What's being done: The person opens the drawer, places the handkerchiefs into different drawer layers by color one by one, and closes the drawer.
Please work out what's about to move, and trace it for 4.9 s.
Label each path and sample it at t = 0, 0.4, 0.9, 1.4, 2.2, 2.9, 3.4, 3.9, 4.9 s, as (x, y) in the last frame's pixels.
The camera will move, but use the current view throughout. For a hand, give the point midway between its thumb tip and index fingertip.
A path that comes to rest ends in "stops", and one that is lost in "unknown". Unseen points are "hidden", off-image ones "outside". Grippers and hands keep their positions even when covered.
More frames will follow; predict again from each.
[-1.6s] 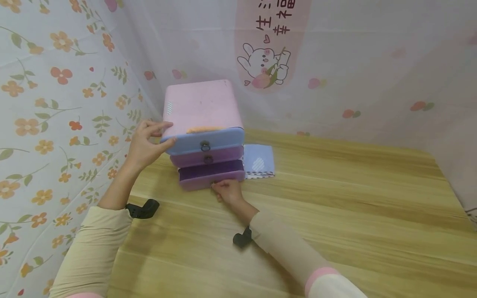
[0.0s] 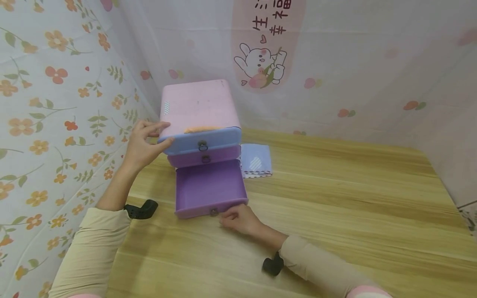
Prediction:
folded blue handkerchief: (256, 161) (256, 161) (256, 161) (256, 161) (255, 160) (255, 161) (257, 165) (260, 172) (264, 175)
right hand: (223, 221) (237, 215) (258, 180) (268, 166) (269, 161) (268, 159) (271, 162) (276, 176) (277, 171)

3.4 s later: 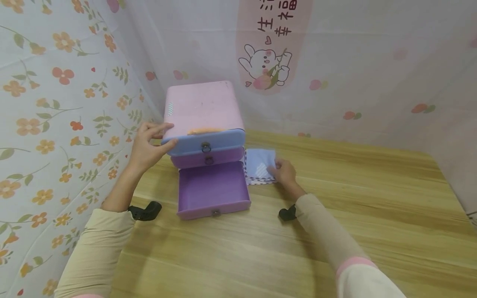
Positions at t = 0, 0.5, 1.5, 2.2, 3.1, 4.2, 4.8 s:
folded blue handkerchief: (260, 166) (263, 174) (267, 177) (267, 175) (269, 164) (249, 175) (225, 182)
right hand: (275, 164) (280, 178) (281, 173) (280, 170) (280, 158) (258, 167) (234, 177)

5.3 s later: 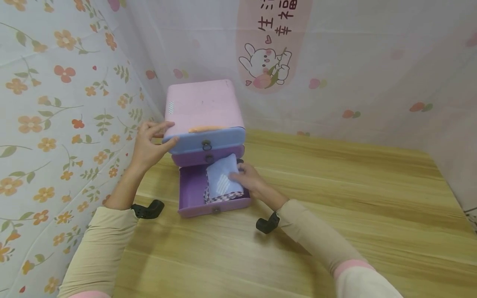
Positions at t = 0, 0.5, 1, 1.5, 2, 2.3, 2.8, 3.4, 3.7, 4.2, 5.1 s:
folded blue handkerchief: (224, 180) (217, 180) (214, 182) (213, 180) (215, 181) stops
right hand: (232, 176) (225, 179) (224, 180) (226, 177) (231, 175) (235, 172) (237, 173) (228, 215) (226, 219) (223, 217) (215, 214)

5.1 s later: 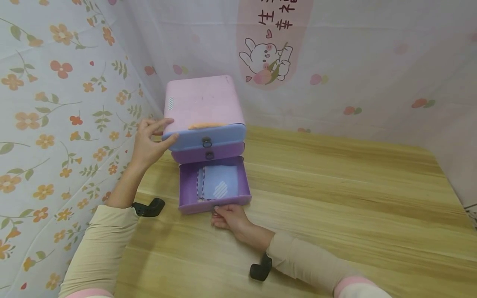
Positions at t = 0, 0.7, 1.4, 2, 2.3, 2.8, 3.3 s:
purple plastic drawer: (214, 185) (213, 181) (212, 173) (212, 168) stops
right hand: (216, 212) (214, 204) (214, 183) (213, 174) (214, 172) (213, 170) unknown

